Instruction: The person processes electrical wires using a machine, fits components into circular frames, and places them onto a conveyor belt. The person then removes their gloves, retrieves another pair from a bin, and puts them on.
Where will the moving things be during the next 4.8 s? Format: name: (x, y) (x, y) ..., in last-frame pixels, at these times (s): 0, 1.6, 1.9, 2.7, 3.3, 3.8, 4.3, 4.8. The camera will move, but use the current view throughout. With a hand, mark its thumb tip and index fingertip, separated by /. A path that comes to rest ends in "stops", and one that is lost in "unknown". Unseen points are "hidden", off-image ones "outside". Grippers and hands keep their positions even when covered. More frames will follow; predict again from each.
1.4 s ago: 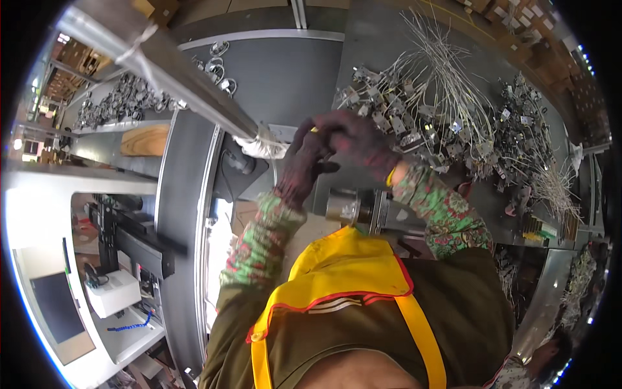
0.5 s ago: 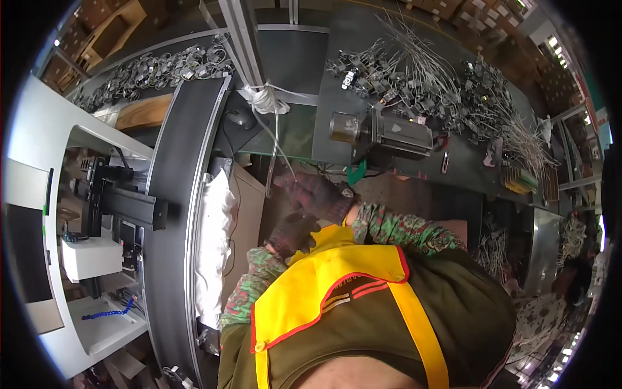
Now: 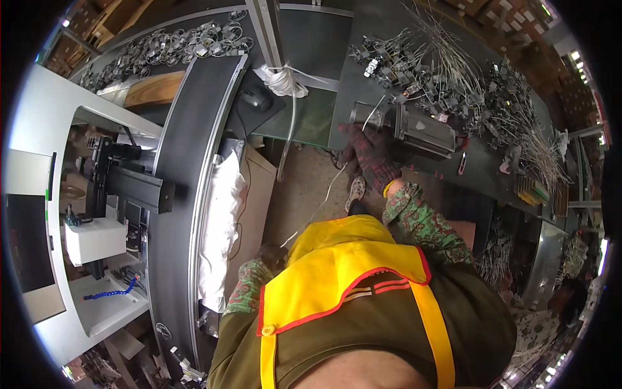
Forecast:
metal thermostat with thin wire: (282, 247) (345, 182) (369, 191) (372, 145) (280, 169) (219, 242) (177, 276) (160, 271)
left hand: (285, 258)/(285, 254) (329, 164)/(341, 167) (344, 185)/(351, 175) (362, 149)/(356, 135) (285, 170)/(279, 154) (236, 236)/(220, 209) (183, 281)/(175, 272) (151, 263)/(140, 252)
right hand: (345, 135)/(339, 135) (329, 138)/(347, 97) (353, 184)/(335, 164) (377, 129)/(360, 114) (300, 166)/(284, 145) (247, 221)/(227, 209) (234, 237)/(217, 208) (331, 175)/(329, 151)

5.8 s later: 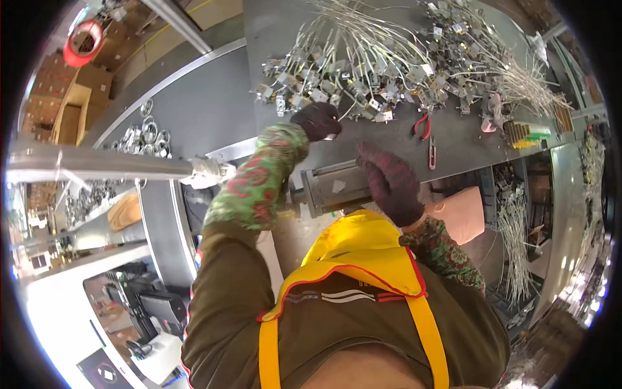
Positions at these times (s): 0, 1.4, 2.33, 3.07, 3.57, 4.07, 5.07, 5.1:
metal thermostat with thin wire: (331, 134) (288, 295) (213, 335) (226, 338) (222, 330) (217, 338) (193, 332) (193, 332)
metal thermostat with thin wire: hidden hidden hidden hidden hidden hidden (246, 176) (239, 187)
left hand: (333, 132)/(332, 124) (309, 282)/(306, 280) (253, 294)/(245, 258) (256, 290)/(243, 275) (235, 295)/(223, 280) (228, 360)/(223, 362) (263, 183)/(249, 162) (256, 191)/(248, 172)
right hand: (368, 171)/(360, 151) (287, 232)/(290, 232) (230, 273)/(200, 256) (237, 281)/(221, 270) (248, 290)/(218, 283) (253, 295)/(232, 291) (223, 121)/(213, 135) (213, 139)/(206, 147)

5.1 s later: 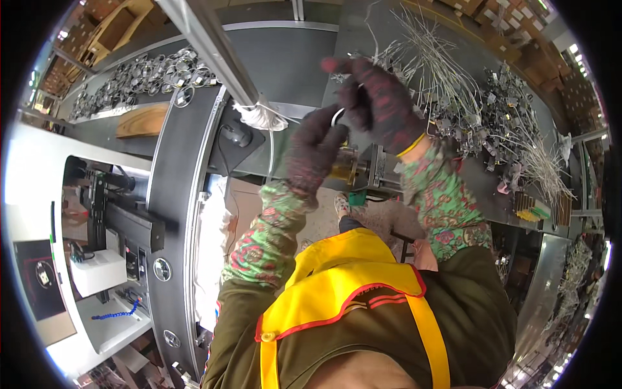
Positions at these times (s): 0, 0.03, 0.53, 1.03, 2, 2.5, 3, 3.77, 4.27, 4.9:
metal thermostat with thin wire: (337, 118) (327, 124) (277, 263) (269, 286) (297, 208) (304, 234) (276, 223) (202, 273) (165, 296) hidden
left hand: (344, 133)/(338, 111) (334, 137)/(331, 119) (286, 265)/(284, 261) (274, 288)/(273, 287) (311, 222)/(319, 199) (293, 238)/(290, 220) (283, 228)/(270, 214) (203, 280)/(191, 274) (167, 282)/(169, 278) (364, 243)/(373, 239)
right hand: (360, 61)/(333, 69) (349, 66)/(322, 73) (313, 200)/(308, 197) (331, 186)/(324, 188) (281, 201)/(257, 173) (287, 215)/(275, 201) (275, 229)/(256, 211) (242, 237)/(220, 217) (277, 236)/(266, 223) (416, 213)/(401, 180)

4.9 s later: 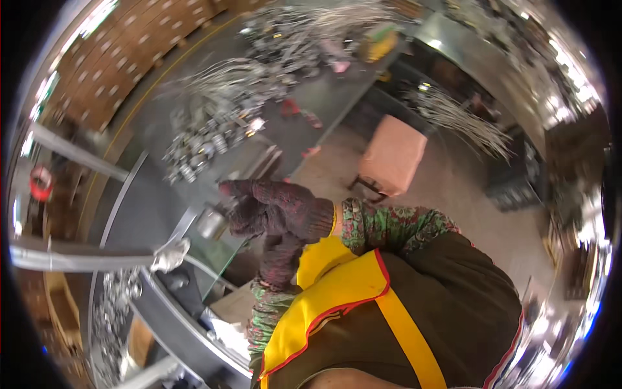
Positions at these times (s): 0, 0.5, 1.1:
left hand: (297, 240)/(296, 231) (396, 214)/(398, 218) (402, 158)/(401, 158)
right hand: (254, 195)/(226, 193) (411, 167)/(395, 155) (412, 162)/(410, 153)

